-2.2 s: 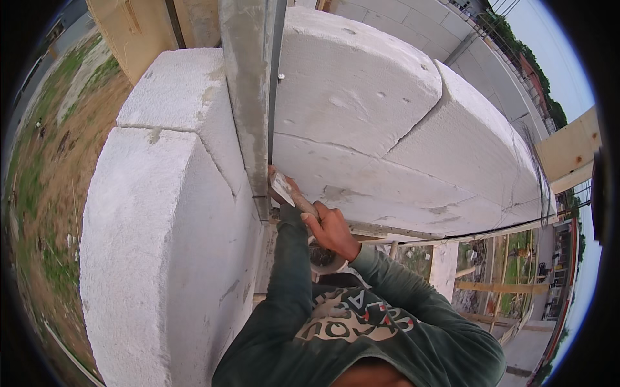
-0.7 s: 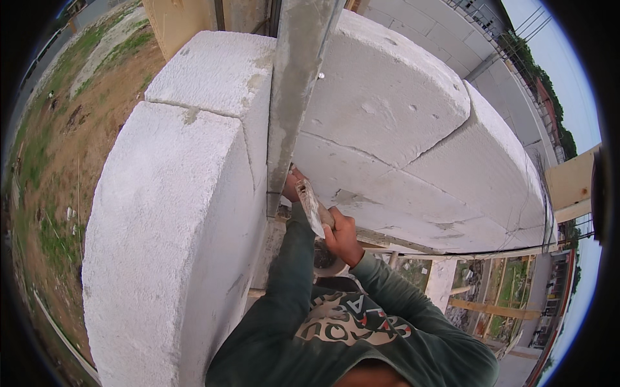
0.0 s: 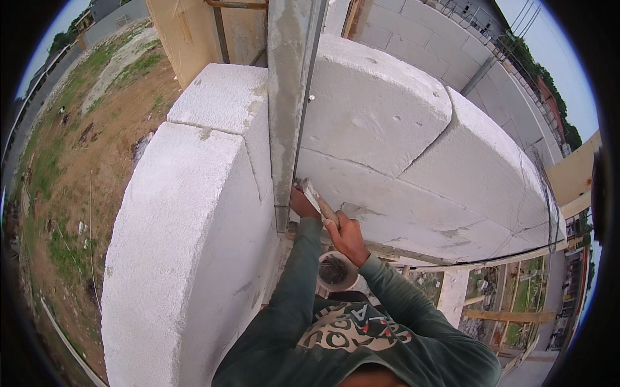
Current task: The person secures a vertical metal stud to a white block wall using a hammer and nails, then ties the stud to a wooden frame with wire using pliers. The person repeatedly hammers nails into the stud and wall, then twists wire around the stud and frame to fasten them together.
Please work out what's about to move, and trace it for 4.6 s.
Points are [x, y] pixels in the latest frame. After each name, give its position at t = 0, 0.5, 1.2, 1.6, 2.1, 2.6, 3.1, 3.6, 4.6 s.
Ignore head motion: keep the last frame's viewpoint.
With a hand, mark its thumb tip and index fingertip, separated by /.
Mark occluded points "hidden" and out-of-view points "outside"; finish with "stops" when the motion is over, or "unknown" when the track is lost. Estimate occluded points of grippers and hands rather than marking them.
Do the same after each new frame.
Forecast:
hatchet with wooden handle: [321, 203] [342, 205] [337, 190] [351, 174] [364, 160] [335, 154] [381, 147] [363, 146] [323, 151]
steel nail: hidden hidden [291, 160] [286, 134] [294, 126] [292, 122] [291, 119] [292, 123] [274, 128]
left hand: [299, 186]/[297, 180] [317, 212]/[326, 209] [285, 161]/[284, 145] [283, 138]/[280, 124] [281, 127]/[292, 120] [278, 121]/[293, 120] [280, 121]/[293, 125] [281, 122]/[294, 131] [269, 124]/[287, 156]
right hand: [326, 221]/[335, 224] [334, 228]/[334, 221] [326, 218]/[329, 211] [349, 211]/[345, 201] [358, 203]/[349, 195] [348, 197]/[340, 205] [366, 181]/[352, 196] [357, 181]/[346, 202] [342, 181]/[335, 202]

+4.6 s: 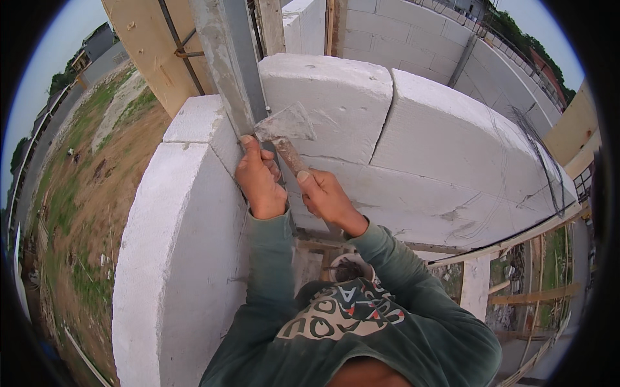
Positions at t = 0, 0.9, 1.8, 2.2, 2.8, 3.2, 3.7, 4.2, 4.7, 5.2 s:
hatchet with wooden handle: [289, 150] [357, 275] [393, 264] hidden hidden hidden hidden hidden hidden hidden
thin tie wire strand: hidden hidden hidden hidden hidden hidden [562, 212] [568, 215] [568, 224] [562, 276]
left hand: [242, 136]/[261, 159] [307, 255]/[306, 260] [341, 275]/[339, 271] [564, 219]/[556, 193] [544, 186]/[537, 176] [541, 181]/[538, 178] [542, 178]/[536, 172] [544, 173]/[536, 162] [544, 173]/[535, 163] [541, 168]/[535, 160]
right hand: [306, 172]/[308, 192] [353, 284]/[359, 278] [390, 279]/[391, 276] [553, 244]/[559, 244] [554, 218]/[556, 216] [558, 222]/[560, 218] [561, 218]/[561, 216] [563, 232]/[566, 231] [573, 246]/[574, 245] [566, 323]/[560, 324]

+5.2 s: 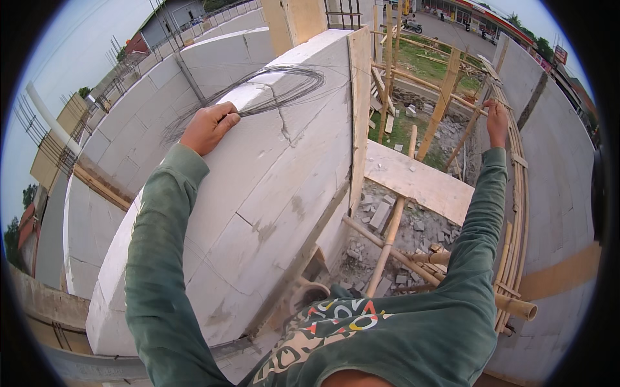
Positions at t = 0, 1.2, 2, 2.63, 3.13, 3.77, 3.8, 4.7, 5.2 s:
thin tie wire strand: [426, 87] [281, 317] outside outside outside outside outside outside [233, 379]
thin tie wire strand: [208, 263] [208, 263] [208, 263] [208, 263] [208, 263] [208, 263] [208, 263] [208, 263] [174, 312]
left hand: [240, 115]/[231, 119] [270, 327]/[283, 327] outside outside outside outside outside outside [225, 383]/[231, 375]
right hand: [488, 98]/[485, 106] [299, 315]/[301, 313] outside outside outside outside outside [242, 343]/[234, 327] [223, 350]/[224, 351]

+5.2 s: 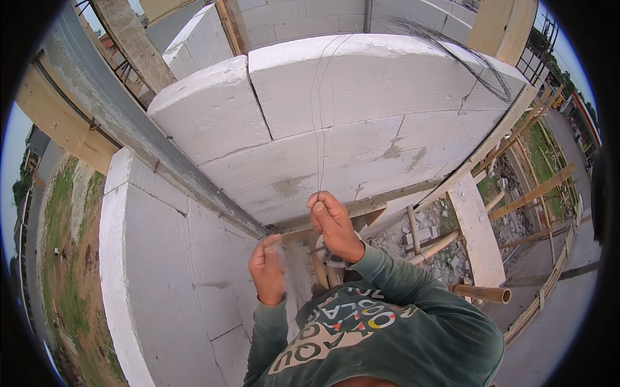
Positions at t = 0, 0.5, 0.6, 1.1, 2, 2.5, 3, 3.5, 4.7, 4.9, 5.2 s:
thin tie wire strand: [278, 244] [245, 254] [237, 260] [216, 285] [226, 282] [231, 298] [232, 300] [227, 310] [230, 326] stops
thin tie wire strand: [320, 131] [268, 201] [281, 232] [265, 242] [218, 270] [220, 296] [227, 306] [223, 314] [228, 332] stops
left hand: [267, 243]/[278, 240] [236, 251]/[247, 251] [231, 259]/[241, 259] [215, 286]/[226, 285] [227, 290]/[229, 279] [234, 302]/[233, 300] [239, 307]/[232, 305] [220, 317]/[219, 310] [225, 332]/[222, 331] stops
right hand: [317, 203]/[310, 207] [294, 281]/[293, 282] [299, 281]/[298, 281] [333, 260]/[327, 259] [224, 265]/[222, 268] [231, 295]/[229, 294] [233, 295]/[236, 298] [236, 308]/[245, 310] [242, 323]/[248, 328] [240, 312]/[242, 317] [243, 315]/[246, 320]

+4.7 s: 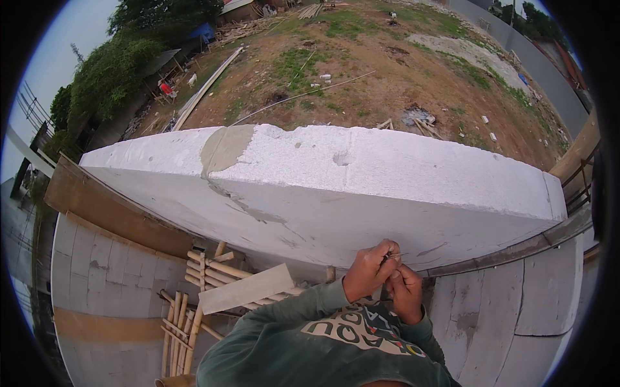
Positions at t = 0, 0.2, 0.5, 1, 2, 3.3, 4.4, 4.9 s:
thin tie wire strand: [395, 261] [394, 259] [390, 260] [393, 272] [381, 273] [384, 276] [383, 263] [384, 261]
thin tie wire strand: [397, 266] [397, 263] [392, 264] [396, 274] [385, 275] [387, 278] [386, 264] [388, 262]
left hand: [394, 258]/[395, 254] [393, 256]/[393, 253] [391, 257]/[390, 253] [384, 270]/[385, 272] [380, 276]/[377, 273] [378, 278]/[377, 268] [371, 263]/[377, 259] [373, 268]/[375, 270]
right hand: [392, 272]/[383, 274] [401, 271]/[393, 268] [395, 270]/[387, 268] [401, 281]/[395, 279] [388, 281]/[383, 279] [391, 281]/[386, 279] [397, 267]/[393, 262] [390, 264]/[391, 261]

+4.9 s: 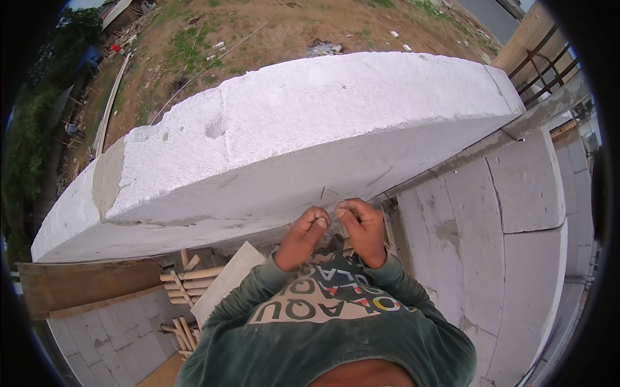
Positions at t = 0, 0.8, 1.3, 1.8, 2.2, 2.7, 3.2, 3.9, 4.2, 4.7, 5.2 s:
thin tie wire strand: [332, 209] [333, 218] [334, 217] [337, 217] [334, 219] [329, 210] [328, 214] [333, 226] [338, 222] [334, 219] [328, 220]
thin tie wire strand: [336, 209] [336, 217] [338, 217] [340, 216] [338, 220] [333, 211] [331, 216] [335, 228] [340, 224] [336, 221] [330, 222]
left hand: [324, 221]/[327, 222] [327, 220]/[330, 222] [329, 216]/[332, 221] [331, 222]/[330, 223] [328, 223]/[330, 226] [315, 210]/[322, 209] [321, 211]/[325, 217] [330, 223]/[337, 228] [338, 227]/[331, 226] [330, 217]/[326, 221] [325, 211]/[326, 221]
right hand: [340, 211]/[339, 206] [339, 220]/[344, 217] [339, 219]/[343, 219] [339, 221]/[342, 222] [340, 222]/[340, 219] [343, 217]/[339, 207] [332, 224]/[326, 203] [334, 237]/[328, 207] [338, 229]/[337, 209] [331, 231]/[334, 217] [333, 231]/[332, 222]

